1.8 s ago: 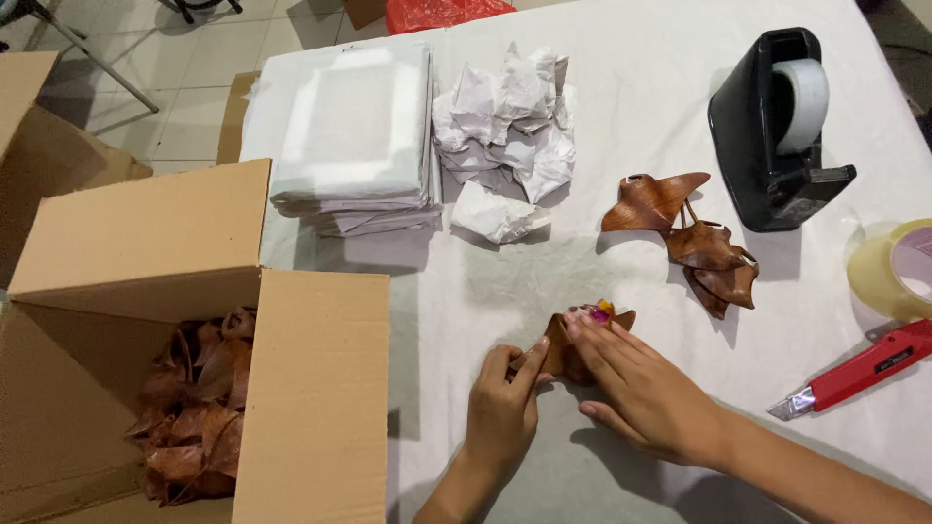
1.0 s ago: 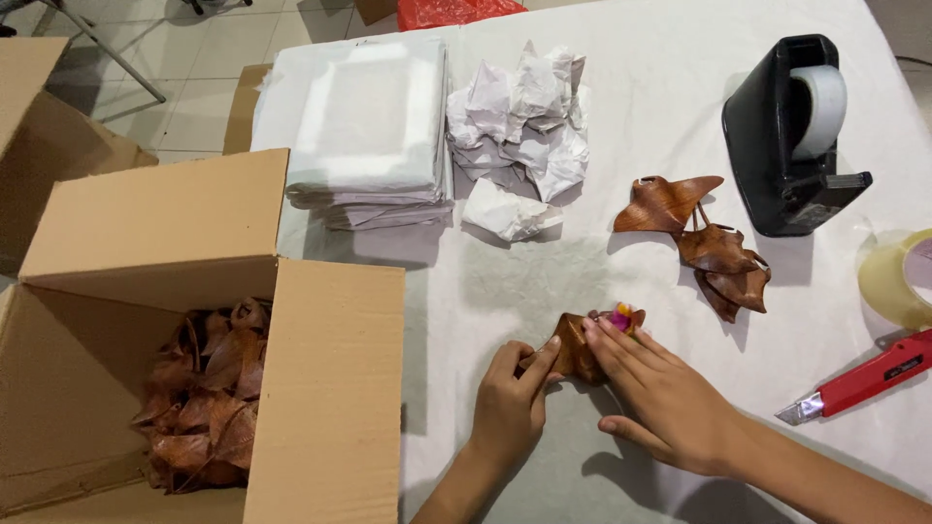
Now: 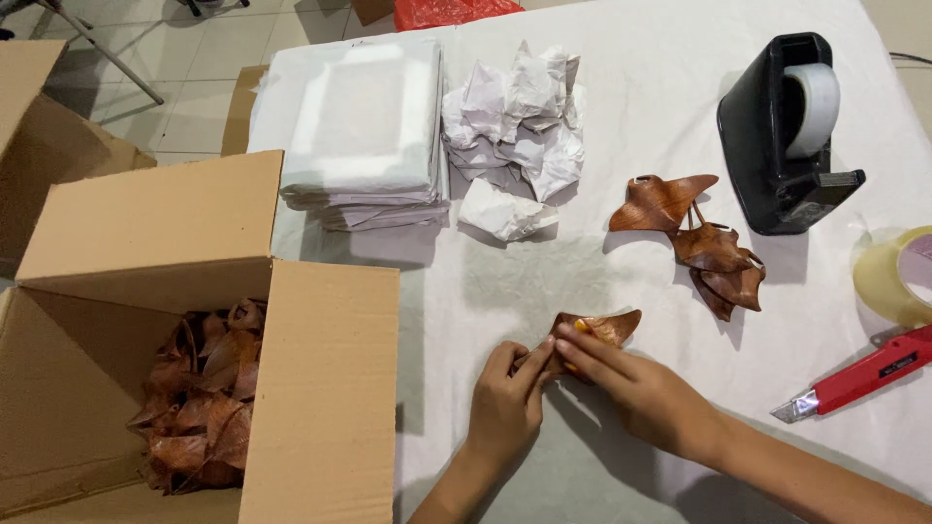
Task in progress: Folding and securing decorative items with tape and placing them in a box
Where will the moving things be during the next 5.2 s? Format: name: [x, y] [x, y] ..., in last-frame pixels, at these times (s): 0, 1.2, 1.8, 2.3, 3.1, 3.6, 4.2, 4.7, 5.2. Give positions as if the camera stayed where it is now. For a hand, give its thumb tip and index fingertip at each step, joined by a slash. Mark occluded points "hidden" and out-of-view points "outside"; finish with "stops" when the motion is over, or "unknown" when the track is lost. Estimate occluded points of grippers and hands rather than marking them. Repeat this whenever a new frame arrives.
carved wooden manta ray: [590, 335] [581, 346] [565, 346] [564, 354] [559, 348] [554, 364] [560, 348] [565, 356] [586, 360]
small red multicolored cloth: [578, 332] [612, 326] [606, 374] [576, 421] [573, 355] [549, 321] [568, 342] [582, 310] [620, 320]
left hand: [539, 370]/[552, 335] [540, 369]/[549, 334] [565, 373]/[542, 320] [525, 366]/[551, 333] [569, 384]/[544, 334] [566, 378]/[547, 329] [559, 377]/[550, 331] [544, 376]/[564, 343] [579, 401]/[568, 344]
right hand: [627, 385]/[560, 347] [639, 345]/[608, 324] [608, 391]/[610, 378] [580, 425]/[574, 416] [581, 358]/[573, 341] [557, 339]/[551, 313] [579, 399]/[555, 350] [590, 358]/[576, 309] [615, 319]/[607, 310]

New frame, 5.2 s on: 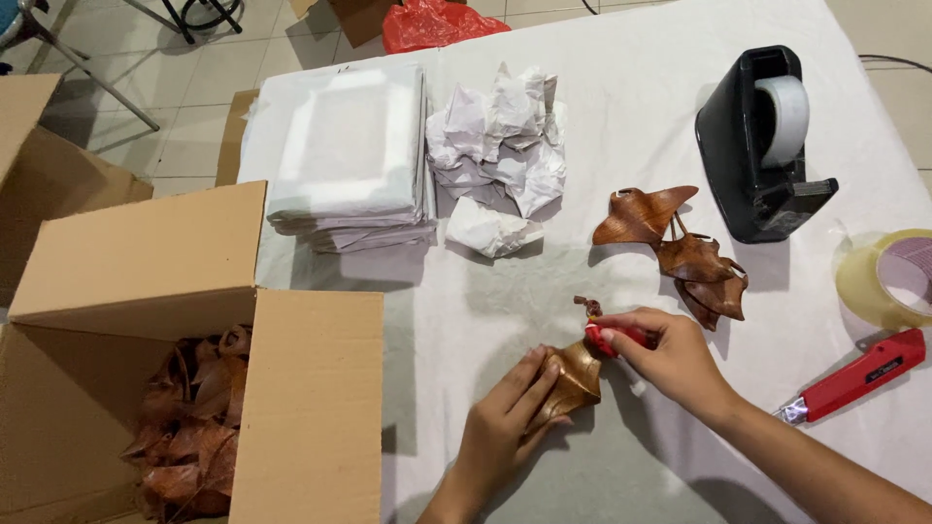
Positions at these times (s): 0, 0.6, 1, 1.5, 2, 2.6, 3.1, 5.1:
carved wooden manta ray: [574, 377] [526, 359] [524, 358] [522, 360] [529, 349] [520, 350] [548, 359] [536, 334]
small red multicolored cloth: [607, 335] [541, 315] [549, 342] [531, 331] [536, 355] [544, 342] [592, 345] [575, 334]
left hand: [568, 418]/[555, 362] [509, 375]/[495, 375] [502, 372]/[493, 378] [507, 372]/[491, 384] [497, 365]/[491, 384] [478, 353]/[491, 375] [501, 357]/[523, 385] [530, 467]/[540, 481]
right hand: [602, 334]/[594, 324] [552, 375]/[538, 320] [557, 414]/[541, 359] [543, 406]/[529, 342] [546, 431]/[531, 372] [566, 372]/[537, 351] [573, 352]/[567, 333] [581, 370]/[569, 345]

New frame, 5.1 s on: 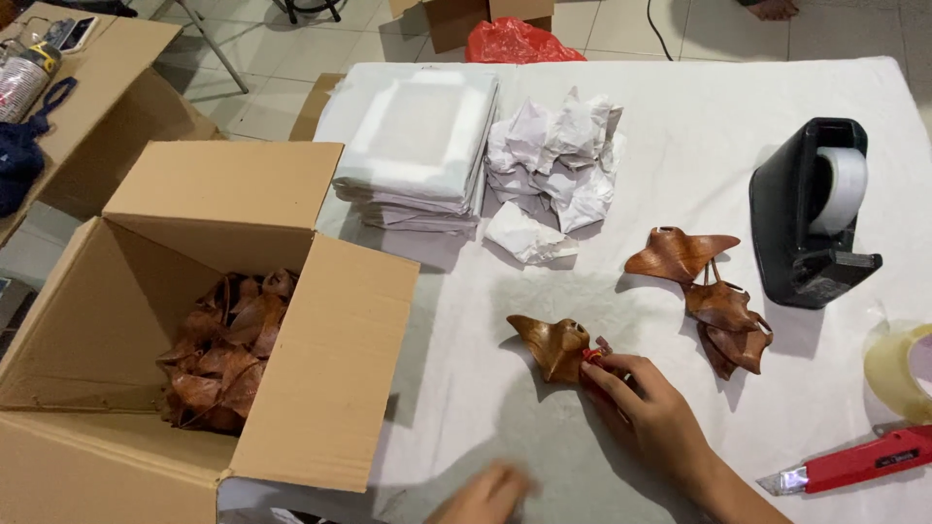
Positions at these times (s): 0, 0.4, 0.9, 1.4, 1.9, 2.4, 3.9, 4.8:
carved wooden manta ray: [558, 348] [570, 348] [579, 346] [597, 345] [609, 390] [604, 376] [548, 373] [544, 362]
small red multicolored cloth: [596, 357] [599, 383] [583, 414] [588, 375] [640, 341] [594, 331] [585, 366] [558, 418]
left hand: [524, 472]/[530, 490] [551, 336]/[516, 308] [562, 328]/[577, 317] [562, 342]/[582, 355] [620, 375]/[603, 379] [591, 352]/[585, 345] [500, 339]/[587, 319] [522, 329]/[580, 345]
right hand: [594, 393]/[588, 365] [609, 412]/[596, 389] [596, 432]/[581, 411] [596, 408]/[579, 367] [646, 353]/[648, 325] [619, 350]/[596, 343] [562, 412]/[576, 348] [541, 436]/[551, 398]

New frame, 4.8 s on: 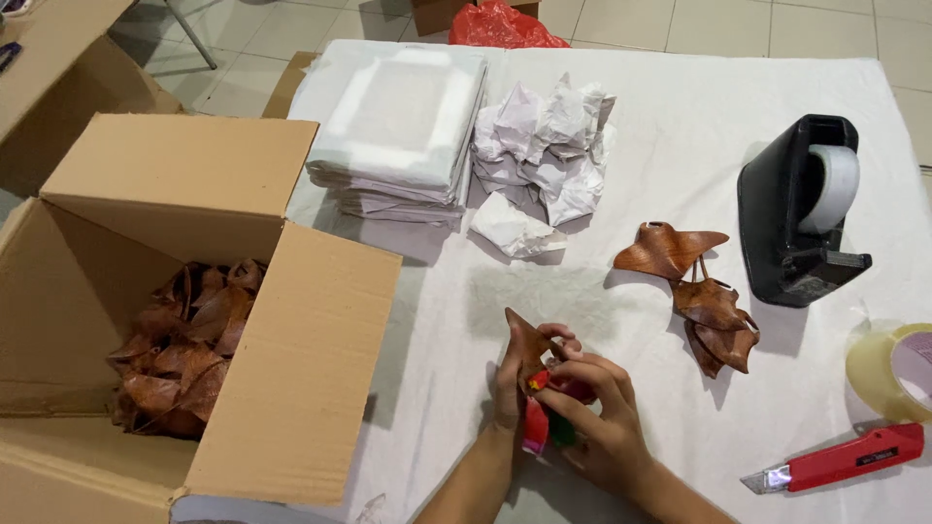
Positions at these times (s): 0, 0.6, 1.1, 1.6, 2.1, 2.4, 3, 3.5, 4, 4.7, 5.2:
carved wooden manta ray: [530, 354] [564, 364] [575, 361] [572, 347] [582, 354] [584, 351] [568, 338] [576, 343] [576, 349] [581, 344] [554, 323]
small red multicolored cloth: [545, 412] [584, 431] [638, 383] [616, 350] [628, 371] [644, 361] [609, 338] [619, 364] [633, 368] [634, 358] [610, 380]
left hand: [508, 320]/[568, 336] [539, 344]/[588, 361] [577, 359]/[581, 332] [571, 347]/[567, 321] [582, 353]/[584, 335] [582, 349]/[583, 333] [568, 333]/[569, 319] [579, 343]/[579, 331] [571, 341]/[576, 333] [577, 343]/[572, 336] [544, 317]/[542, 315]
right hand: [527, 430]/[539, 391] [556, 422]/[570, 400] [614, 371]/[615, 376] [623, 349]/[615, 343] [617, 350]/[615, 348] [630, 338]/[638, 330] [613, 358]/[630, 346] [612, 352]/[605, 335] [637, 335]/[628, 335] [606, 354]/[614, 364] [631, 349]/[649, 396]

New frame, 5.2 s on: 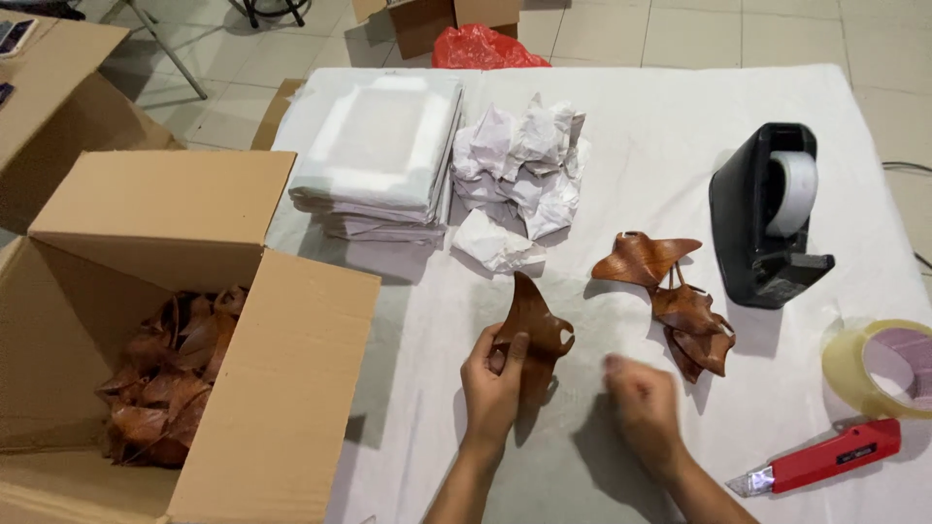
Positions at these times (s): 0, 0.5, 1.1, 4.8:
carved wooden manta ray: [534, 338] [654, 251] [666, 243] [639, 256]
small red multicolored cloth: [594, 392] [574, 414] [574, 416] [568, 453]
left hand: [524, 333]/[524, 330] [635, 249]/[628, 232] [642, 245]/[638, 224] [241, 262]/[249, 265]
right hand: [611, 361]/[631, 407] [556, 409]/[584, 423] [559, 412]/[579, 423] [547, 443]/[579, 447]

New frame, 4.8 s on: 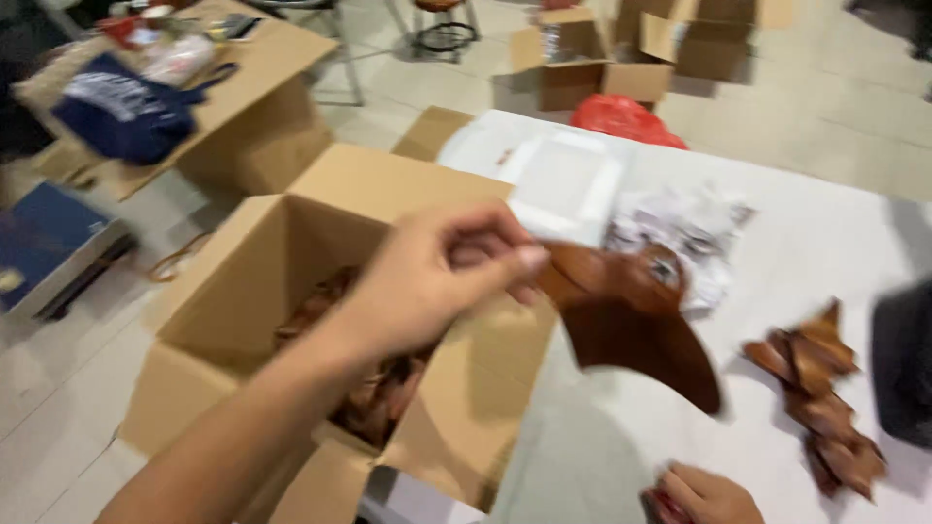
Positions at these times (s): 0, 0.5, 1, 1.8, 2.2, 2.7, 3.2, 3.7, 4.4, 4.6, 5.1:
small red multicolored cloth: [668, 505] [693, 469] [720, 429] [657, 429] [661, 428] [698, 411] [679, 436] [647, 398] [694, 453] [684, 434] [700, 417]
carved wooden manta ray: [626, 306] [684, 429] [654, 430] [640, 435] [638, 428] [638, 418] [640, 419] [648, 451] [646, 423] [641, 423] [648, 431]
left hand: [542, 259]/[535, 262] [636, 434]/[625, 439] [608, 435]/[600, 438] [630, 427]/[612, 438] [636, 445]/[624, 443] [635, 426]/[635, 416] [631, 421]/[630, 425] [638, 443]/[636, 435] [633, 423]/[622, 431] [633, 426]/[626, 427] [632, 426]/[618, 436]
right hand: [646, 488]/[681, 502] [653, 500]/[654, 479] [709, 427]/[712, 412] [660, 480]/[661, 430] [653, 487]/[658, 432] [652, 455]/[669, 397] [653, 487]/[653, 427] [658, 422]/[642, 388] [652, 507]/[659, 440] [634, 497]/[653, 425] [685, 460]/[678, 405]

